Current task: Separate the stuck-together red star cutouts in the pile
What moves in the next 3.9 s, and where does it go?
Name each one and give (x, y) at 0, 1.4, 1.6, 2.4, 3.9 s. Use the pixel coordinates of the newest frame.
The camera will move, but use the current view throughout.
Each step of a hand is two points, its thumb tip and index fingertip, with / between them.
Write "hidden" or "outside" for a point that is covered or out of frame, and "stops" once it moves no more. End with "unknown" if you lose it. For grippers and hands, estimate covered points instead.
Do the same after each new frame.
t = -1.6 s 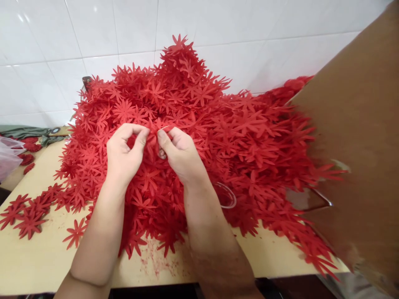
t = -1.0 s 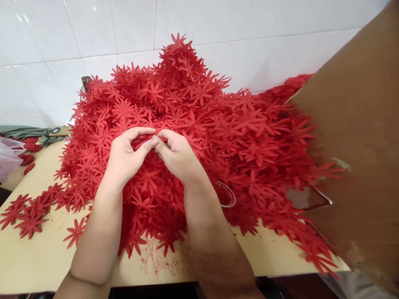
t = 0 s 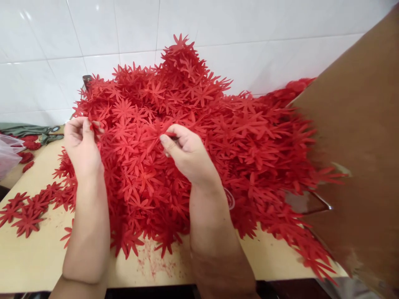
stack of red star cutouts: (157, 137) (146, 141) (151, 135) (159, 133) hidden
left hand: (94, 118)/(91, 123) (116, 121)/(118, 126) unknown
right hand: (158, 138)/(163, 145) (148, 139)/(158, 149) (153, 135)/(161, 142) (156, 133)/(163, 140) unknown

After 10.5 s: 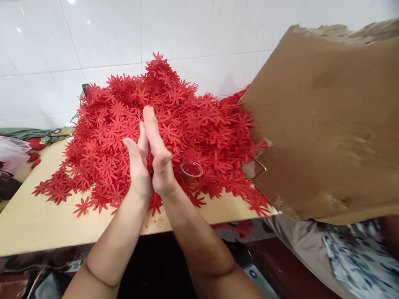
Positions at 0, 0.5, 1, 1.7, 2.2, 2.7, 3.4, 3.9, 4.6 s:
stack of red star cutouts: (150, 162) (139, 168) (141, 171) (143, 173) (143, 172) (137, 163) (137, 160) (136, 141) (134, 126)
right hand: (161, 166)/(148, 108) (139, 194)/(128, 115) (119, 154)/(117, 122) (197, 153)/(196, 153) (182, 175)/(188, 175) (183, 177)/(192, 178) (117, 198)/(123, 166) (130, 149)/(138, 132) (133, 128)/(135, 121)

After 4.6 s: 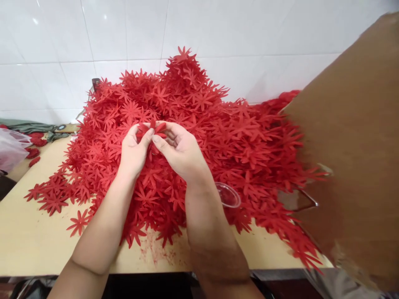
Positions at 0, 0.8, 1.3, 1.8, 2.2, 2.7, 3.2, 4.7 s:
stack of red star cutouts: (152, 133) (137, 121) (143, 136) (160, 136) (152, 135) (158, 141) (149, 136) (149, 133)
left hand: (157, 129)/(151, 127) (142, 116)/(134, 128) (154, 130)/(143, 131) (163, 130)/(158, 138) (157, 130)/(148, 133) (169, 138)/(162, 133) (153, 130)/(145, 125) (154, 131)/(149, 125)
right hand: (151, 138)/(152, 127) (215, 194)/(219, 198) unknown

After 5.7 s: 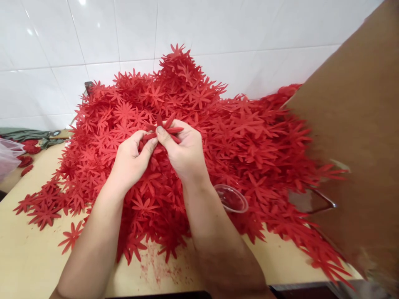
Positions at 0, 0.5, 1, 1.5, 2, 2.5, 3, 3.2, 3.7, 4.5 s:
stack of red star cutouts: (160, 133) (168, 125) (152, 130) (170, 128) (153, 135) (179, 125) (158, 131) (159, 131) (160, 132) (187, 118)
left hand: (159, 140)/(157, 143) (151, 134)/(151, 132) (150, 132)/(147, 129) (123, 120)/(121, 133) (151, 133)/(136, 143) (137, 124)/(126, 140) (140, 131)/(132, 115) (148, 129)/(149, 141) (159, 141)/(154, 138) (149, 130)/(139, 142)
right hand: (154, 127)/(154, 132) (168, 120)/(167, 133) (149, 134)/(151, 145) (161, 126)/(166, 133) (153, 137)/(154, 137) (175, 120)/(178, 125) (158, 133)/(161, 130) (159, 132)/(162, 130) (159, 127)/(163, 130) (183, 115)/(179, 136)

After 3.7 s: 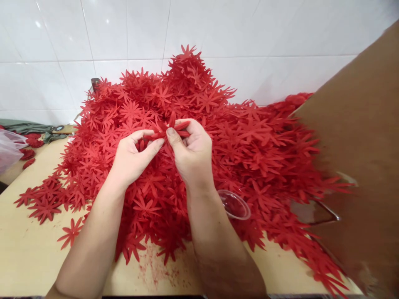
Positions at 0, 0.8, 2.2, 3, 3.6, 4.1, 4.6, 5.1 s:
stack of red star cutouts: (168, 133) (197, 120) (194, 122) (164, 134) (158, 136) (163, 137) (160, 133) (163, 133)
left hand: (167, 142)/(161, 138) (157, 130)/(145, 142) (151, 128)/(145, 134) (166, 140)/(164, 135) (154, 134)/(146, 147) (168, 140)/(159, 143) (140, 128)/(137, 127) (151, 134)/(151, 130)
right hand: (167, 128)/(171, 131) (194, 117)/(187, 138) (188, 120)/(189, 128) (160, 130)/(172, 151) (154, 138)/(158, 137) (163, 128)/(176, 150) (161, 133)/(166, 138) (165, 129)/(167, 138)

